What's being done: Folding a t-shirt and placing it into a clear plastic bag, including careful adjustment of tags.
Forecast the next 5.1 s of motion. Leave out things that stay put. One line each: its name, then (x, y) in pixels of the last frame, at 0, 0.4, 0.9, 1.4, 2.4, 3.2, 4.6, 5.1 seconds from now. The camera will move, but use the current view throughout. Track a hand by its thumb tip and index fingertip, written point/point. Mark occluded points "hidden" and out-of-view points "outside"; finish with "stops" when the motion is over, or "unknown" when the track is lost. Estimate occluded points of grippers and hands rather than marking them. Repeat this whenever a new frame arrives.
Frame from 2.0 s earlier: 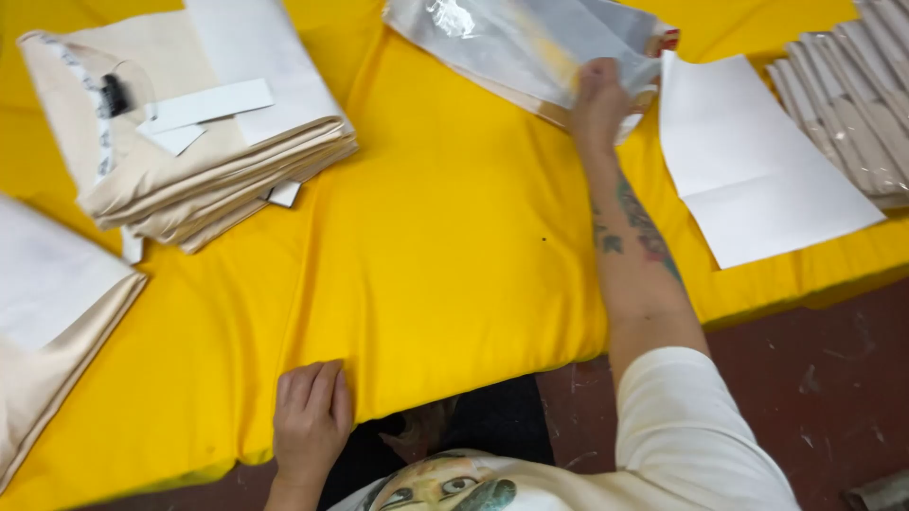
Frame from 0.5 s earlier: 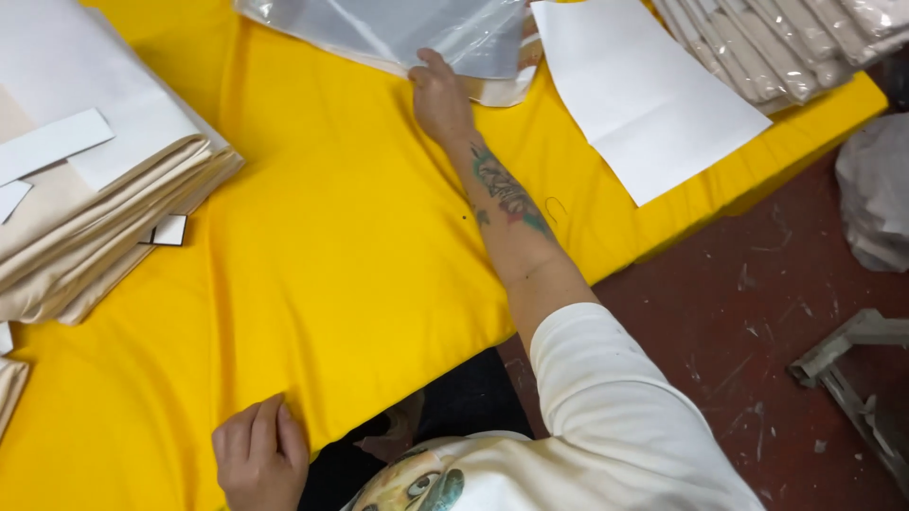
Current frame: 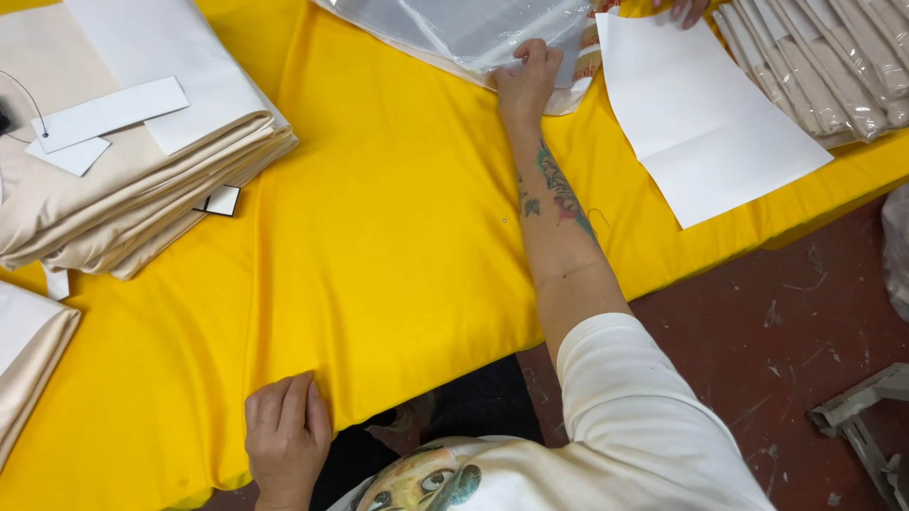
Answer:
thin stack of clear plastic bags: (462, 21) (471, 21) (438, 104) (444, 124) (505, 168) (501, 174) stops
single clear plastic bag: hidden hidden hidden hidden hidden hidden (397, 318) (419, 312)
left hand: (310, 381)/(306, 375) (309, 377)/(307, 369) (315, 328)/(312, 317) (301, 164)/(303, 165) (370, 201)/(361, 180) (373, 219)/(376, 210) (270, 326)/(281, 335) (261, 331)/(281, 339)
right hand: (499, 71)/(515, 56) (489, 61)/(488, 65) (417, 227)/(415, 168) (435, 189)/(441, 193) (576, 271)/(568, 256) (461, 48)/(459, 58) (454, 245)/(455, 195) (342, 328)/(348, 327)

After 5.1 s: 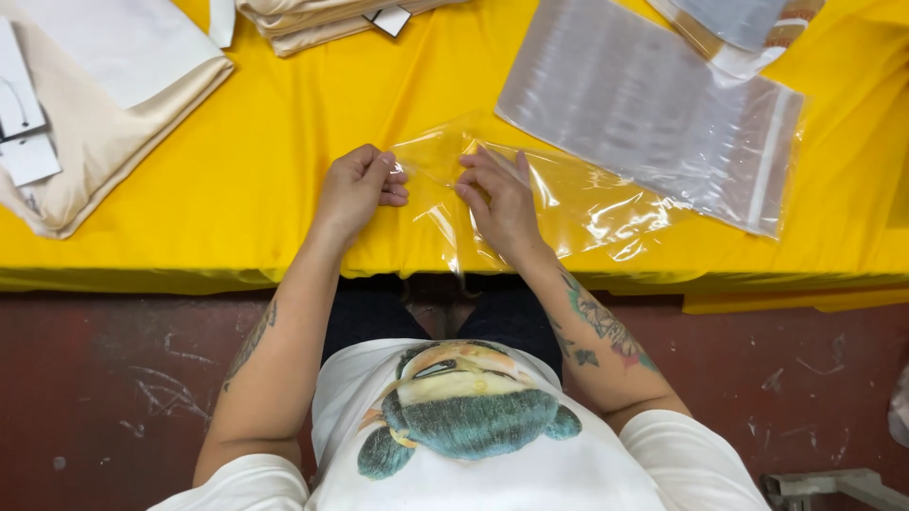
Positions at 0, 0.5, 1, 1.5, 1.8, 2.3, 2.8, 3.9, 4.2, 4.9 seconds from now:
single clear plastic bag: (533, 199) (524, 202) (511, 178) (515, 201) (524, 201) outside (602, 270) (561, 118) (555, 94) (547, 130)
stack of folded cream t-shirts: (341, 20) (341, 20) (341, 20) (341, 20) (341, 20) (341, 20) (341, 20) (341, 20) (341, 20) outside
left hand: (388, 156)/(398, 173) (451, 164)/(437, 140) (427, 162)/(423, 161) (436, 168)/(444, 157) (416, 155)/(429, 142) (839, 217)/(899, 195) (643, 393)/(647, 374) (547, 226)/(548, 215) (543, 188)/(546, 180) outside
right hand: (456, 186)/(461, 188) (434, 206)/(466, 142) (492, 144)/(557, 92) (472, 149)/(466, 161) (541, 132)/(525, 140) outside (604, 211)/(579, 232) (648, 74)/(653, 85) (616, 101)/(611, 100) outside

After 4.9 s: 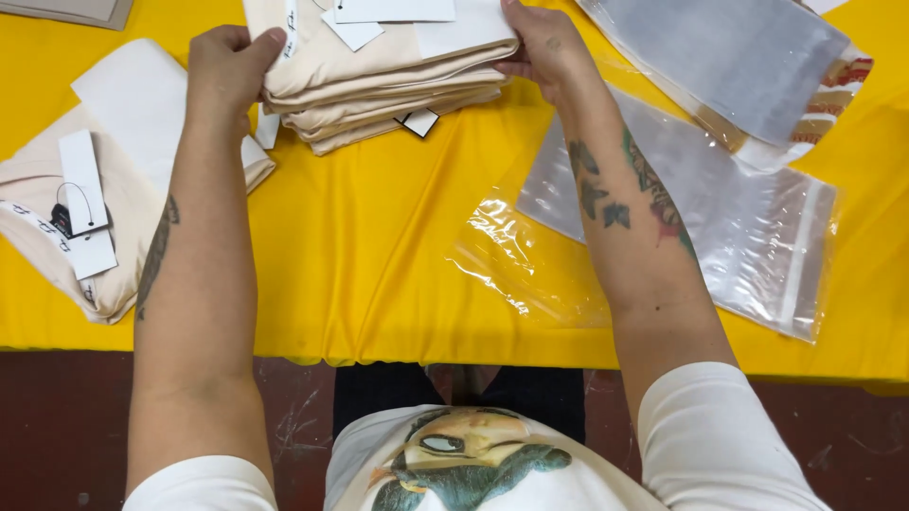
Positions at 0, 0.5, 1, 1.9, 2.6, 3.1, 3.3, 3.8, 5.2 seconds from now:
single clear plastic bag: (561, 213) (561, 213) (561, 213) (561, 213) (561, 213) (561, 213) (580, 217) (575, 190) (587, 162)
stack of folded cream t-shirts: (384, 50) (375, 61) (378, 118) stops
folded cream t-shirt with white paper: (121, 177) (121, 177) (125, 187) (370, 297) (429, 333) (419, 342) (395, 334) (454, 373) (507, 313)
left hand: (278, 32)/(272, 53) (199, 58)/(180, 51) (54, 222)/(39, 231) (289, 354)/(273, 338) (429, 237)/(424, 227) (406, 272)/(411, 239) (382, 262)/(390, 231) (501, 314)/(526, 295) (535, 241)/(541, 173)
right hand: (503, 4)/(491, 21) (493, 21)/(514, 4) (318, 154)/(314, 145) (456, 322)/(466, 292) (490, 355)/(493, 315) (503, 351)/(527, 337) (545, 327)/(542, 308) (590, 258)/(608, 269) (592, 199)/(590, 212)

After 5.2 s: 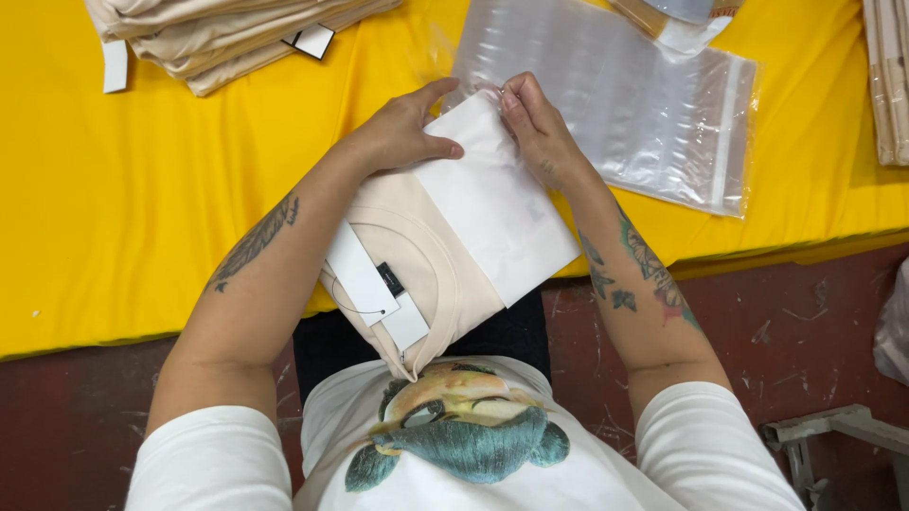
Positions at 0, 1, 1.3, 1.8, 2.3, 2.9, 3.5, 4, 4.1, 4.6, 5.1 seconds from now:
single clear plastic bag: (504, 64) (490, 67) (490, 69) (503, 68) (490, 67) (468, 80) (440, 152) (453, 150) stops
folded cream t-shirt with white paper: (440, 234) (456, 195) (454, 194) (451, 191) (439, 184) (437, 186) (438, 198) (435, 213) stops
hang tags on a string: (372, 287) (372, 287) (372, 287) (372, 287) (372, 287) (372, 287) (372, 287) (423, 265) (402, 234) (454, 166) (450, 179)
left hand: (459, 155)/(454, 80) (399, 96)/(399, 80) (377, 110)/(394, 64) (547, 139)/(564, 129) (554, 141)/(577, 136) (455, 148)/(480, 124) (399, 306)/(389, 267) (372, 269)/(377, 261) (373, 234)/(376, 201) (448, 219)/(428, 156) (438, 214)/(439, 199)
right hand: (507, 94)/(509, 112) (574, 110)/(566, 117) (581, 143)/(571, 145) (576, 178)/(592, 167) (532, 167)/(552, 163) (529, 166)/(534, 168) (479, 263)/(492, 237) (471, 279)/(462, 266) (464, 273)/(467, 267) (447, 203)/(465, 177) (469, 235)/(463, 191)

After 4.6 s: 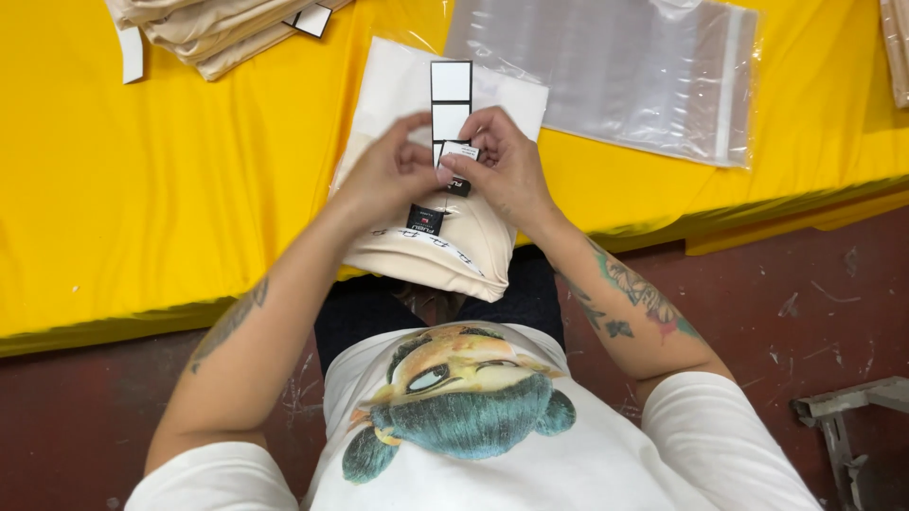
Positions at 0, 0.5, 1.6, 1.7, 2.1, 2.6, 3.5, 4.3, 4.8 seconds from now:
hang tags on a string: (453, 128) (447, 139) (415, 229) (421, 233) (399, 238) (463, 200) (466, 178) (478, 199) (490, 197)
left hand: (449, 177)/(427, 118) (438, 171)/(438, 157) (431, 196)/(431, 155) (444, 209)/(434, 150) (395, 190)/(392, 169) (379, 229)/(393, 181) (426, 181)/(432, 170) (463, 222)/(475, 202) (456, 199)/(471, 210)
right hand: (446, 161)/(463, 135) (468, 190)/(461, 148) (444, 181)/(465, 192) (436, 179)/(455, 190) (462, 207)/(455, 183) (477, 187)/(478, 142) (509, 172)/(519, 135) (475, 186)/(488, 172) (491, 200)/(515, 179)

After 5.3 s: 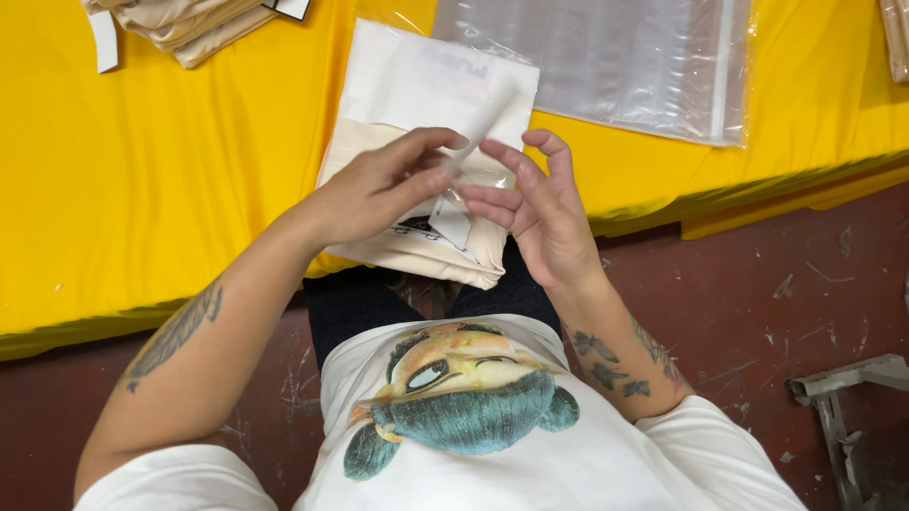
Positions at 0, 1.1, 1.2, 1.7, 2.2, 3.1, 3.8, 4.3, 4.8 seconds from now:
single clear plastic bag: (438, 82) (438, 82) (438, 82) (438, 82) (439, 81) (437, 98) (431, 115) (432, 134) (432, 135)
hang tags on a string: (469, 156) (470, 179) (469, 177) (452, 104) (410, 96) (438, 128) stops
left hand: (453, 176)/(464, 143) (446, 141)/(446, 99) (455, 143)/(439, 112) (413, 105)/(430, 76) (391, 130)/(394, 118) (412, 181)/(395, 143) (415, 247)/(421, 232) (392, 281)/(394, 275) (416, 246)/(414, 234)
right hand: (523, 165)/(527, 140) (465, 216)/(462, 208) (473, 201)/(472, 198) (462, 115)/(469, 116) (444, 193)/(433, 153) (450, 163)/(450, 162) (449, 229)/(461, 187) (482, 271)/(475, 270) (485, 253)/(499, 223)

